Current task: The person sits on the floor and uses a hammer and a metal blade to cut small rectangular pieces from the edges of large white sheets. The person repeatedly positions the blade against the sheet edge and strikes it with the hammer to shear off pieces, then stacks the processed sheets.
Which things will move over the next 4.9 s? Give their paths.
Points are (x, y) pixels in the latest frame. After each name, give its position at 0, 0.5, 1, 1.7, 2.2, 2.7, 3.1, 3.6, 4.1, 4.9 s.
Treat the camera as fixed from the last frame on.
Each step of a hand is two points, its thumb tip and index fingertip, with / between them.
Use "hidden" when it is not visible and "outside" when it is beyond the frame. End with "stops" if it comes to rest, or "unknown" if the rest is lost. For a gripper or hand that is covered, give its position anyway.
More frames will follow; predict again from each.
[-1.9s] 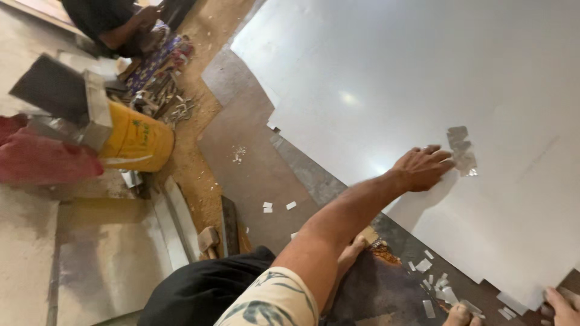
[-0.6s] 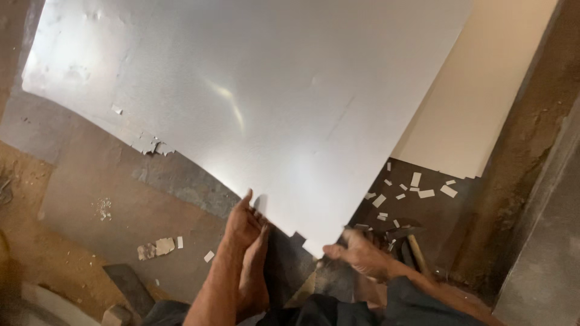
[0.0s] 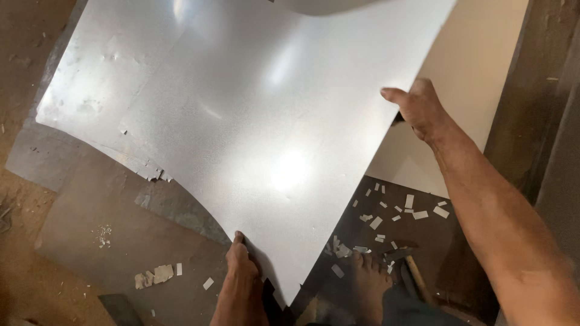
large notched metal sheet: (267, 127) (371, 85) (351, 113) (380, 106) (337, 104) (284, 47) stops
wooden-handled hammer: (412, 268) (412, 268) (412, 268) hidden hidden (420, 277) (447, 227) (425, 207) (406, 189) (156, 52)
left hand: (239, 232)/(249, 239) (229, 126)/(235, 141) (251, 82)/(238, 88) (355, 200)/(365, 204) (328, 157)/(324, 148) (361, 190)/(357, 188) (368, 185)/(384, 175) (358, 190)/(366, 180) (185, 161)/(173, 151) (199, 143)/(176, 138)
right hand: (383, 93)/(397, 98) (499, 76)/(501, 81) (411, 174)/(406, 170) (412, 180)/(410, 174) (392, 178)/(385, 175) (408, 283)/(429, 282) (446, 253)/(457, 240) (429, 231)/(440, 217) (422, 207)/(427, 188) (189, 60)/(180, 50)

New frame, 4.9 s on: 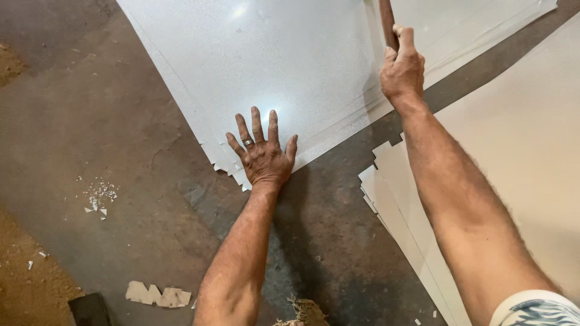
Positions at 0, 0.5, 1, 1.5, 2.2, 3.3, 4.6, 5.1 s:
wooden-handled hammer: (387, 18) (391, 21) (367, 53) (342, 38) outside outside outside outside
left hand: (296, 140)/(272, 113) (294, 140)/(271, 112) (294, 139)/(271, 111) (293, 137)/(271, 110) (294, 142)/(273, 115) (297, 142)/(273, 114) (412, 277)/(409, 269) (403, 255)/(381, 253)
right hand: (386, 44)/(392, 22) (395, 53)/(401, 34) (377, 95)/(382, 81) (358, 85)/(363, 68) outside (338, 2)/outside outside outside

